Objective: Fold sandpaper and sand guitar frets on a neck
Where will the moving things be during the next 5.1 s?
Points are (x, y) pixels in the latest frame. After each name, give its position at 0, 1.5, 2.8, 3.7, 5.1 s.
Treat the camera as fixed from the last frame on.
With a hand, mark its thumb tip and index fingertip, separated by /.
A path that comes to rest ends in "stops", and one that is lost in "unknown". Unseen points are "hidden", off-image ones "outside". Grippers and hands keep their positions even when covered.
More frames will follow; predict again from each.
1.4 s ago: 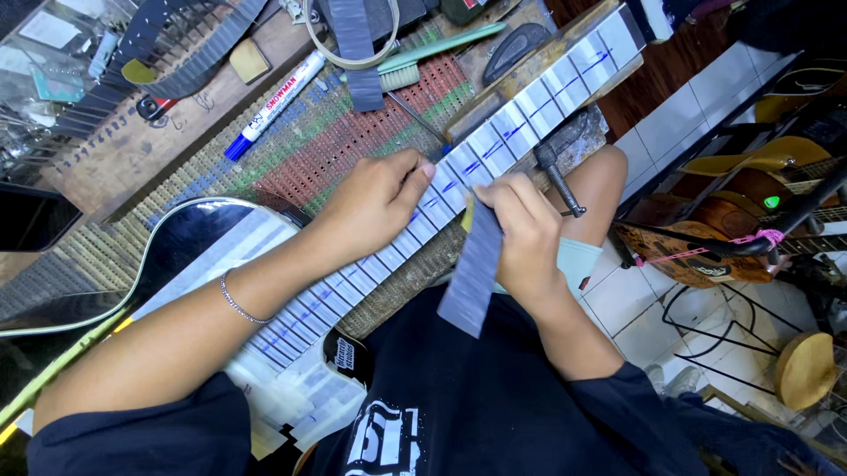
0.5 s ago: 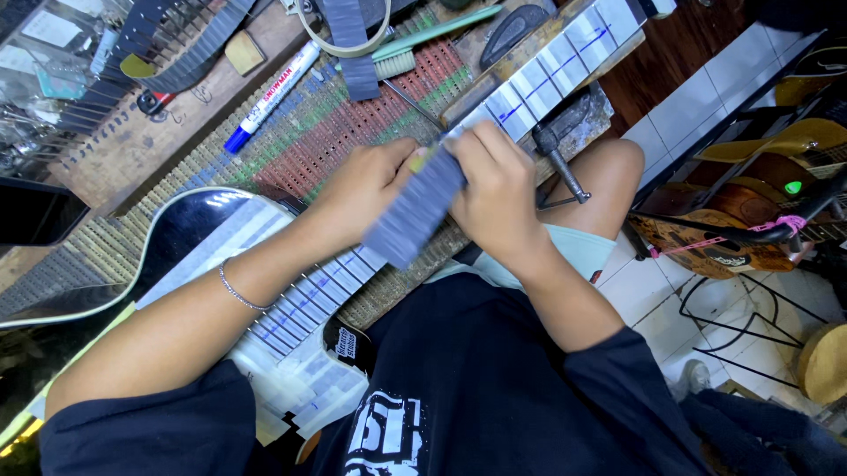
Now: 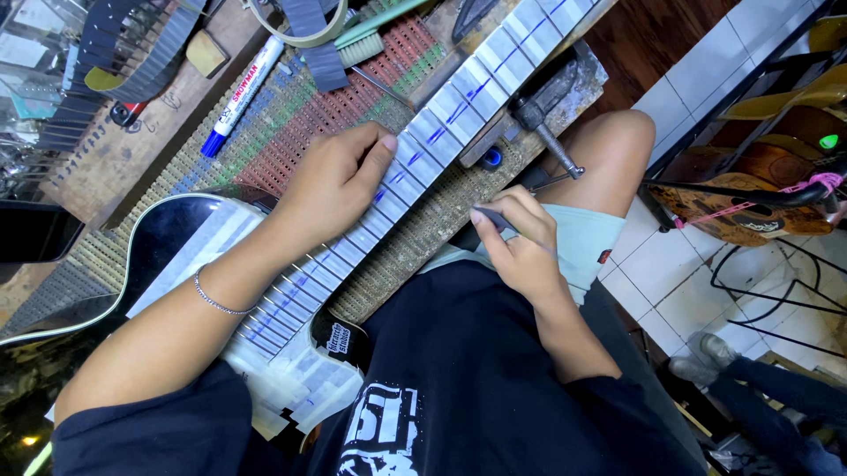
gray sandpaper strip with yellow backing: (500, 221) (767, 405) (607, 318) (623, 272) (658, 284)
left hand: (390, 145)/(389, 165) (711, 314)/(744, 278) (571, 289)/(574, 272) (592, 296)/(591, 295) (582, 248)/(594, 203)
right hand: (477, 209)/(478, 213) (733, 331)/(790, 319) (551, 296)/(589, 285) (645, 306)/(594, 266) (576, 244)/(578, 235)

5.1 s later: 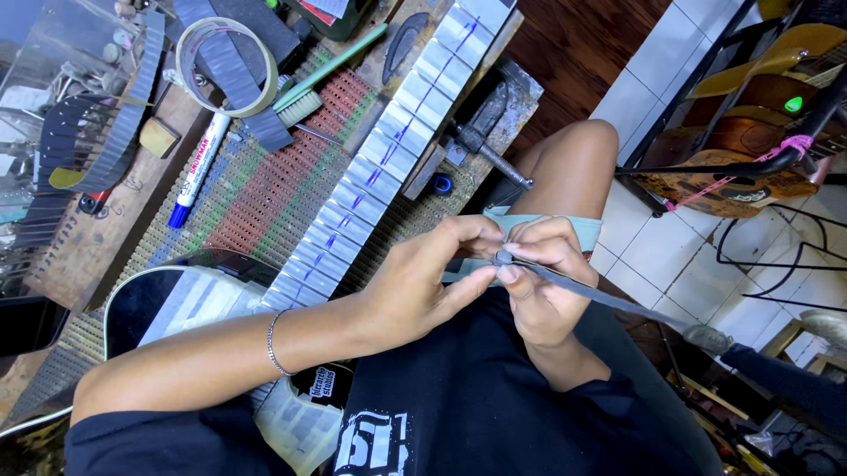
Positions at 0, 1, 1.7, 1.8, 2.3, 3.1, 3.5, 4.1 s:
gray sandpaper strip with yellow backing: (582, 290) (436, 214) (382, 243) (309, 212) (388, 220) (390, 198) (402, 207) (376, 203)
left hand: (505, 267)/(506, 224) (290, 169)/(295, 161) (288, 168)/(296, 163) (293, 170)/(301, 165) (218, 159)/(230, 147) outside outside (135, 242)/(98, 213)
right hand: (507, 262)/(511, 252) (385, 174)/(388, 167) (360, 161)/(366, 161) (351, 138)/(345, 153) (345, 179)/(366, 176) (354, 167)/(369, 176) (352, 174)/(372, 177) (356, 167)/(370, 171)

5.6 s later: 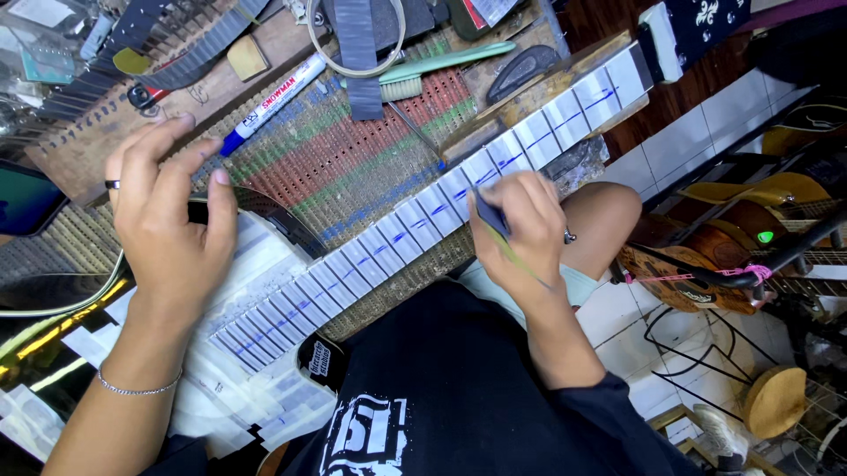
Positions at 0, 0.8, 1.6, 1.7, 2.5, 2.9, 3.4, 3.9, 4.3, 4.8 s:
gray sandpaper strip with yellow backing: (500, 235) (484, 221) (464, 193) (511, 256) (487, 217) (539, 269) (564, 263) (526, 245) (546, 245) (501, 159)
left hand: (214, 164)/(216, 141) (217, 170)/(204, 131) (216, 172)/(180, 123) (216, 172)/(183, 125) (207, 173)/(146, 117) (209, 176)/(158, 123) (211, 174)/(174, 127) (211, 175)/(181, 130) stops
right hand: (476, 186)/(487, 208) (490, 207)/(487, 204) (476, 198)/(480, 193) (473, 202)/(488, 213) (481, 206)/(483, 203) (486, 222)/(487, 213) (477, 212)/(482, 208) (470, 191)/(479, 199) (471, 189)/(479, 198) (460, 177)/(477, 209)

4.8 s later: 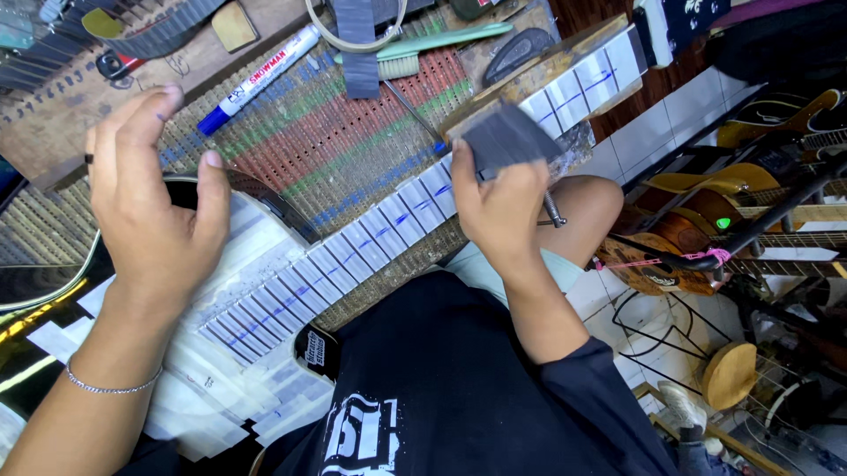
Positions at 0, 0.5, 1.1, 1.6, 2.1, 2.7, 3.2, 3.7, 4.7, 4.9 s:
gray sandpaper strip with yellow backing: (508, 139) (552, 181) (556, 206) (514, 112) (551, 174) (547, 165) (506, 152) (546, 197) (560, 239) (522, 204)
right hand: (467, 158)/(482, 190) (468, 159)/(493, 211) (480, 172)/(484, 179) (468, 155)/(483, 184) (468, 162)/(499, 212) (474, 158)/(483, 181) (470, 154)/(482, 175) (475, 161)/(487, 189) (489, 187)/(491, 192) (478, 175)/(484, 188)

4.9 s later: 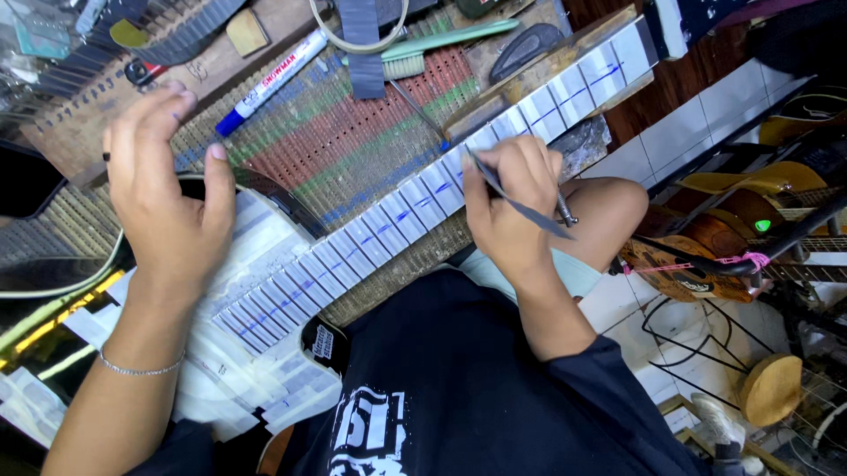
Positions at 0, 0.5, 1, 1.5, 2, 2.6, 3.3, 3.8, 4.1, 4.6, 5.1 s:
gray sandpaper strip with yellow backing: (516, 201) (559, 228) (573, 229) (523, 227) (477, 265) (444, 248) (460, 244) (447, 244) (468, 233) (464, 251) (440, 242)
left hand: (210, 150)/(194, 113) (213, 144)/(200, 103) (215, 150)/(202, 109) (223, 151)/(215, 115) (225, 146)/(217, 112) (228, 145)/(220, 110) (220, 149)/(213, 113) (221, 152)/(213, 116) (215, 150)/(208, 114) (217, 151)/(210, 116) (222, 156)/(215, 120)
right hand: (472, 171)/(480, 185) (483, 178)/(484, 190) (481, 180)/(488, 194) (499, 206)/(504, 203) (490, 187)/(501, 187) (490, 172)/(494, 167) (506, 191)/(493, 176) (492, 183)/(492, 179) (506, 191)/(493, 177) (508, 193)/(495, 180) (497, 183)/(492, 176)

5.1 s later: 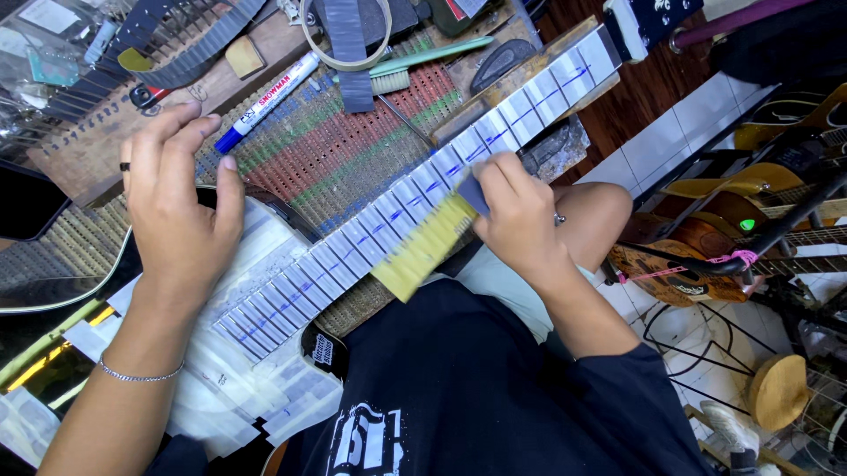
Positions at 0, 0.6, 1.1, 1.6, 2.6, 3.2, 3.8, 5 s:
gray sandpaper strip with yellow backing: (431, 238) (400, 187) (463, 217) (468, 255) (461, 256) (412, 223) (480, 268) (483, 258)
left hand: (220, 158)/(214, 124) (224, 160)/(208, 118) (224, 158)/(209, 116) (224, 156)/(211, 116) (229, 148)/(215, 109) (232, 143)/(219, 108) stops
right hand: (482, 178)/(477, 171) (482, 172)/(472, 160) (483, 178)/(476, 174) (474, 179)/(478, 181) (473, 177)/(485, 178) (465, 160)/(472, 160) (478, 178)/(488, 178) (474, 180)/(484, 181)

